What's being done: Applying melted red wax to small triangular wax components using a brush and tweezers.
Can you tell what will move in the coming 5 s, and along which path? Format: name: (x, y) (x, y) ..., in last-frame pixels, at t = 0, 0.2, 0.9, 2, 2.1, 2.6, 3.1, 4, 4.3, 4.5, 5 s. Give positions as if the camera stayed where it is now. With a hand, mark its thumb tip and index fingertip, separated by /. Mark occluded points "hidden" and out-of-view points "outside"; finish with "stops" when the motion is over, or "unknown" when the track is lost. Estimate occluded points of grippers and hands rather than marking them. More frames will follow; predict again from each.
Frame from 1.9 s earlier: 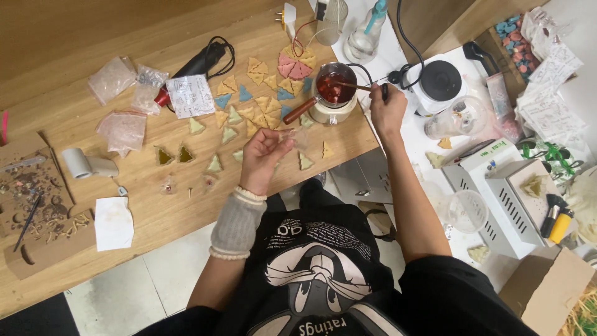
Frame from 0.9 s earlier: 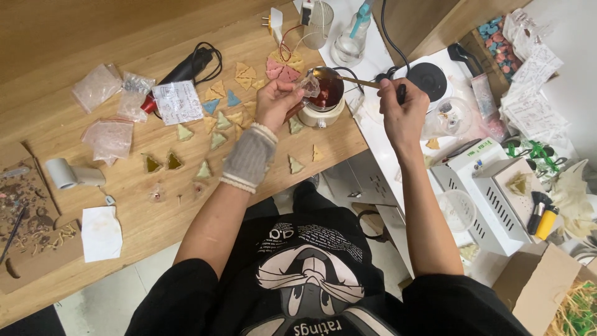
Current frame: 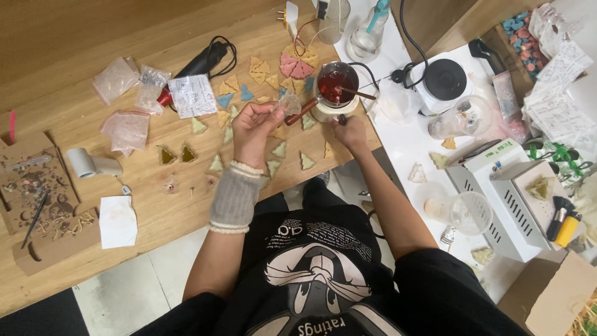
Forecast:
black tweezers: (342, 121) (336, 125) (367, 110) (365, 78) (364, 78) (365, 76) (358, 84) (358, 70) (363, 68) (366, 71) (360, 102)
clear tree-shaped mold: (289, 104) (283, 105) (287, 111) (292, 114) (291, 115) (290, 113) (291, 114) (293, 113) (297, 113) (298, 111) (310, 118)
left hand: (278, 113)/(272, 110) (272, 116)/(267, 113) (278, 121)/(274, 111) (282, 123)/(278, 114) (281, 123)/(277, 115) (280, 122)/(276, 114) (281, 123)/(278, 115) (283, 122)/(280, 115) (286, 122)/(282, 114) (288, 120)/(285, 112) (297, 122)/(297, 109)
right hand: (326, 120)/(338, 133) (328, 122)/(339, 128) (373, 89)/(362, 105) (358, 77)/(358, 78) (360, 78)/(358, 78) (360, 76)/(358, 77) (355, 90)/(351, 82) (351, 75)/(350, 73) (358, 70)/(355, 68) (360, 74)/(359, 71) (356, 108)/(354, 95)

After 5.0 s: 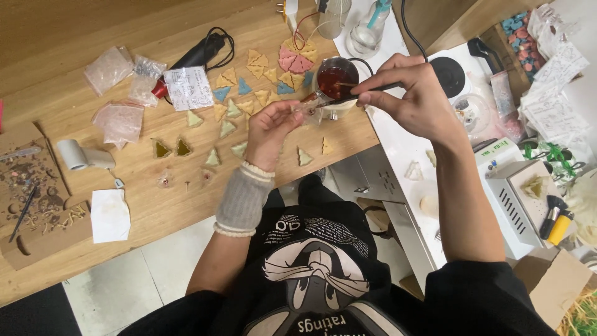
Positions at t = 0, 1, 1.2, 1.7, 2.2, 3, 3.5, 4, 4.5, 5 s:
black tweezers: (362, 94) (356, 105) (358, 108) (354, 107) (359, 108) (353, 112) (360, 107) (339, 102) (344, 102) (446, 107)
clear tree-shaped mold: (311, 112) (315, 104) (314, 103) (315, 103) (316, 106) (317, 107) (308, 106) (209, 139) (231, 162) (236, 161)
left hand: (297, 116)/(297, 104) (304, 116)/(296, 109) (305, 118)/(296, 110) (307, 117)/(298, 109) (304, 115)/(299, 108) (306, 118)/(300, 109) (297, 116)/(290, 108) (195, 145)/(194, 140) (221, 163)/(222, 160) (258, 141)/(253, 137)
right hand: (358, 101)/(356, 87) (357, 103)/(352, 98) (359, 105)/(354, 101) (357, 105)/(353, 100) (360, 106)/(357, 100) (353, 113)/(352, 108) (359, 110)/(358, 101) (341, 103)/(337, 96) (347, 102)/(343, 95) (463, 107)/(453, 100)

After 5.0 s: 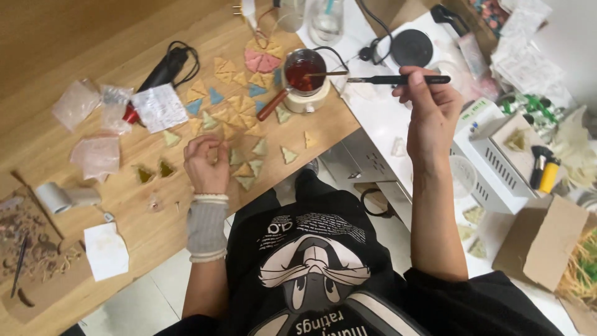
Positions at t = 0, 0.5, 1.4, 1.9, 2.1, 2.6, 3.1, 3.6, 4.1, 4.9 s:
black tweezers: (398, 80) (397, 130) (308, 119) (355, 67) (344, 62) (347, 46) (333, 58) (359, 56) (344, 60) (351, 62)
long thin gold spoon: (326, 74) (326, 74) (326, 74) (318, 66) (317, 68) (320, 52) (313, 61) (315, 63) (311, 70) (311, 69)
clear tree-shaped mold: (399, 147) (367, 140) (287, 120) (234, 128) (235, 130) (233, 137) stops
left hand: (223, 146)/(218, 143) (307, 121)/(304, 119) (285, 128)/(274, 99) (244, 140)/(223, 111) (246, 145)/(221, 113) (241, 145)/(220, 116) (242, 145)/(222, 117) stops
right hand: (414, 77)/(405, 71) (392, 142)/(413, 124) (296, 138)/(295, 111) (331, 65)/(356, 60) (326, 67)/(333, 66) (331, 41)/(329, 44) (323, 53)/(322, 53) (341, 53)/(336, 55) (330, 63)/(323, 63) (335, 58)/(329, 61)

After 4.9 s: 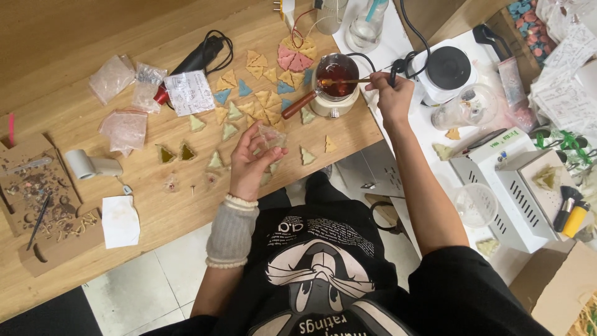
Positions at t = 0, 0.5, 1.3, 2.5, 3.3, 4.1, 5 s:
black tweezers: (392, 80) (383, 80) (382, 79) (381, 104) (379, 109) (365, 51) (359, 51)
left hand: (276, 151)/(261, 122) (279, 150)/(264, 121) (280, 150)/(265, 121) (282, 150)/(267, 121) (282, 151)/(267, 122) (281, 146)/(266, 114) (282, 144)/(266, 110)
right hand: (376, 75)/(370, 77) (368, 78)/(362, 77) (369, 80)/(364, 78) (370, 81)/(368, 91) (369, 84)/(364, 94) (367, 36)/(363, 46) (363, 43)/(360, 43)

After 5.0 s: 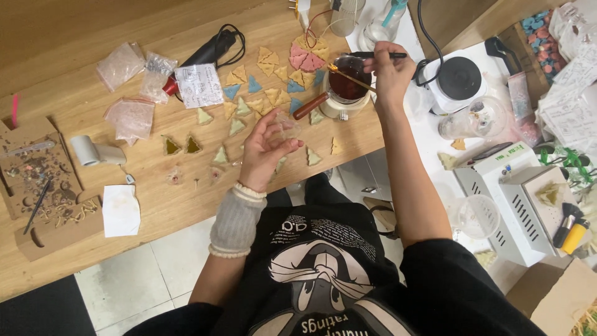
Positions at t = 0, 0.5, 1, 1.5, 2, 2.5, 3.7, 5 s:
black tweezers: (375, 55) (372, 121) (384, 122) (365, 129) (366, 130) (369, 131) (421, 119) (401, 87)
clear tree-shaped mold: (285, 129) (316, 122) (318, 123) (325, 126) (325, 127) (325, 128) (323, 121) (296, 136)
left hand: (294, 143)/(279, 108) (315, 137)/(310, 109) (317, 141)/(310, 111) (321, 141)/(317, 113) (323, 142)/(316, 111) (326, 146)/(319, 112) (323, 139)/(316, 107) (299, 148)/(289, 122)
right hand: (379, 47)/(377, 47) (366, 110)/(367, 104) (381, 112)/(380, 107) (360, 125)/(366, 118) (363, 126)/(366, 125) (364, 125)/(368, 126) (441, 104)/(420, 111) (388, 85)/(384, 93)

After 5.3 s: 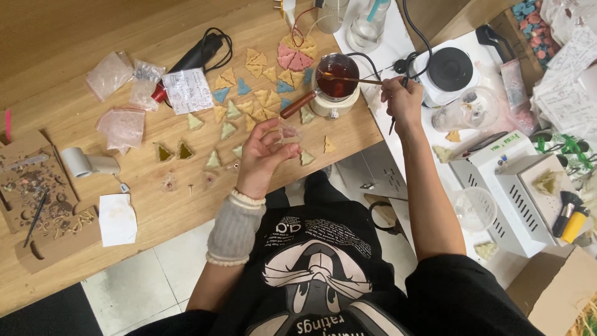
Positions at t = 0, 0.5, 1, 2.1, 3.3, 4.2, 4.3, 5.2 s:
black tweezers: (398, 103) (391, 86) (392, 91) (437, 160) (505, 232) (420, 131) (408, 115) (316, 26)
long thin gold spoon: (353, 79) (360, 80) (355, 83) (385, 84) (385, 84) (385, 84) hidden hidden
clear tree-shaped mold: (286, 136) (290, 137) (257, 137) (247, 167) hidden hidden hidden hidden
left hand: (291, 148)/(279, 121) (296, 150)/(285, 122) (266, 149)/(250, 122) (241, 173)/(219, 165) (373, 135)/(373, 125) outside outside outside
right hand: (388, 80)/(385, 88) (379, 78)/(378, 84) (376, 81)/(374, 89) (414, 151)/(411, 151) (495, 213)/(483, 213) (391, 124)/(385, 121) (378, 112)/(372, 109) (265, 24)/(266, 19)

